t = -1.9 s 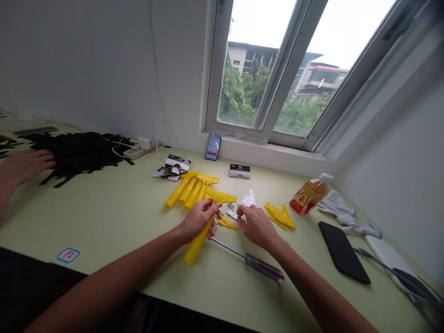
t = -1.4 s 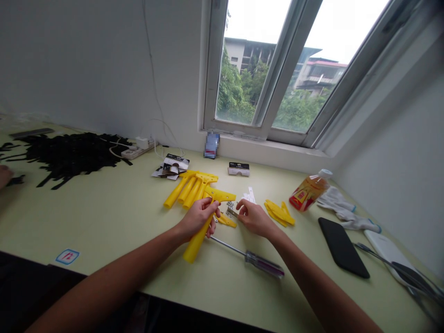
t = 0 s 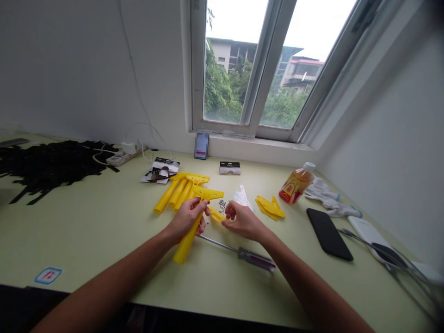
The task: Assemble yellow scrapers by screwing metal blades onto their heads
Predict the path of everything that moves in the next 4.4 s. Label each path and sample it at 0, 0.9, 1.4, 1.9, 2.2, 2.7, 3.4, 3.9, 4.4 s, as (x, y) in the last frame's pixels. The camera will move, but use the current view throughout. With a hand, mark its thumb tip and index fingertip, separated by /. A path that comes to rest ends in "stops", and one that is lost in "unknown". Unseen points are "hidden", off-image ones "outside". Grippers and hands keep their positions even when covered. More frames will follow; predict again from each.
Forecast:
yellow scraper handle: (192, 228) (199, 239) (197, 241) (196, 241) (194, 240) (177, 212) (172, 201) stops
left hand: (210, 201)/(207, 209) (223, 219)/(219, 228) (224, 220)/(219, 230) (224, 220)/(220, 229) (223, 220)/(218, 230) (192, 189)/(193, 193) (179, 180)/(182, 182) (181, 181)/(184, 183) (184, 182)/(185, 184)
right hand: (225, 222)/(227, 217) (239, 207)/(239, 204) (217, 213)/(220, 204) (217, 209)/(216, 207) (226, 200)/(225, 203) (230, 212)/(224, 210) (212, 238)/(211, 216) (208, 240)/(206, 213) (211, 219)/(215, 197)

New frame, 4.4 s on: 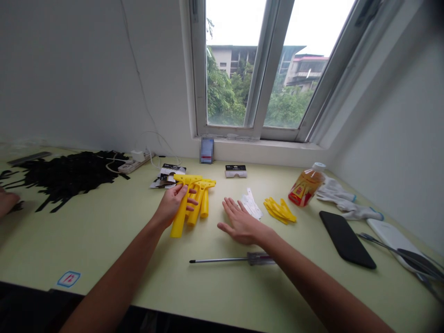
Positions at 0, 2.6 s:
yellow scraper handle: (182, 207) (191, 195)
left hand: (190, 187)/(192, 189) (217, 218)/(234, 216)
right hand: (218, 224)/(222, 201) (256, 215)/(251, 216)

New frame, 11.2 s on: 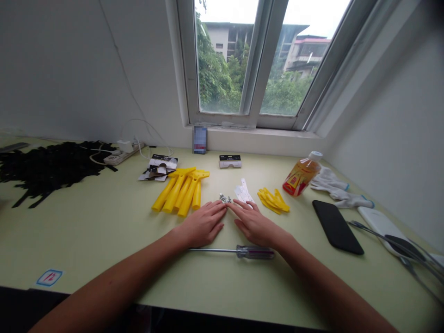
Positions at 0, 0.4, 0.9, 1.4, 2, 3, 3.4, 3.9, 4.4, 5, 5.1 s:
purple-handled screwdriver: (235, 251) (235, 251) (235, 251) (235, 251) (235, 251) (235, 251) (235, 251) (235, 251) (235, 250) (257, 238) (261, 234)
left hand: (224, 225)/(231, 210) (224, 225)/(231, 209) (225, 225)/(231, 209) (224, 225)/(230, 209) (224, 225)/(231, 210) (226, 230)/(229, 210) (226, 230)/(229, 208) (219, 216)/(223, 203) (214, 210)/(216, 199) (175, 179)/(174, 177) (177, 181)/(174, 178)
right hand: (237, 221)/(225, 202) (238, 221)/(225, 207) (238, 220)/(225, 208) (241, 218)/(226, 206) (241, 222)/(225, 200) (240, 223)/(227, 202) (240, 220)/(228, 204) (238, 241)/(231, 227) (239, 259)/(226, 242) (259, 242)/(245, 229) (261, 239)/(247, 226)

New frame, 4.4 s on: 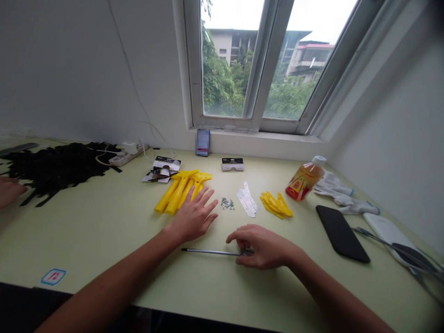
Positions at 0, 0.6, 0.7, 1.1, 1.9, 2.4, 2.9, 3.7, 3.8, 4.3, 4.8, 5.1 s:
yellow scraper handle: (177, 191) (176, 192) (176, 192) (178, 190) (210, 217) (200, 213) (201, 214) (202, 217) stops
purple-handled screwdriver: (238, 254) (260, 242) (264, 239) (262, 238) (266, 235) (276, 226) (307, 223) stops
left hand: (217, 213)/(219, 202) (179, 181)/(177, 179) (181, 183)/(177, 181) (185, 184)/(181, 176) (210, 205)/(212, 197) (205, 202)/(205, 196) (207, 203)/(206, 197) (209, 205)/(210, 200) stops
right hand: (242, 264)/(228, 246) (262, 247)/(247, 233) (264, 244)/(250, 230) (253, 238)/(245, 229) (251, 231)/(252, 234) (260, 208)/(258, 211) (294, 203)/(295, 205) (251, 204)/(250, 204) (252, 206)/(251, 205) (254, 211)/(254, 207) (255, 216)/(252, 208) (252, 219)/(246, 211)

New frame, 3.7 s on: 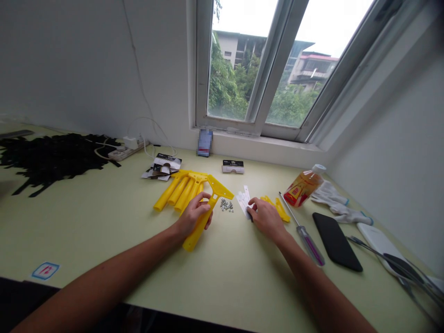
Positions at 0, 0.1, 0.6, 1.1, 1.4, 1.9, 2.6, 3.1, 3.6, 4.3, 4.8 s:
yellow scraper handle: (202, 217) (201, 218) (202, 217) (203, 218) (203, 218) (209, 229) (212, 240) (210, 235) (207, 226) stops
metal scraper blade: (246, 206) (245, 207) (247, 208) (248, 214) (243, 210) (247, 210) (240, 212) (244, 233) (242, 231) (236, 275) (253, 277)
left hand: (210, 206)/(210, 201) (210, 206)/(210, 200) (211, 206)/(210, 200) (211, 206)/(210, 201) (212, 207)/(212, 202) (221, 217)/(220, 214) (227, 227)/(226, 225) (224, 224)/(224, 220) (216, 212)/(218, 209) (217, 213)/(218, 209) (219, 214)/(219, 211)
right hand: (250, 208)/(249, 207) (250, 210)/(250, 208) (253, 214)/(253, 211) (253, 219)/(251, 212) (251, 223)/(245, 214) (255, 214)/(249, 201) (243, 221)/(235, 207) (251, 213)/(247, 205) (242, 231)/(234, 223) (255, 310)/(241, 298) (285, 310)/(261, 289)

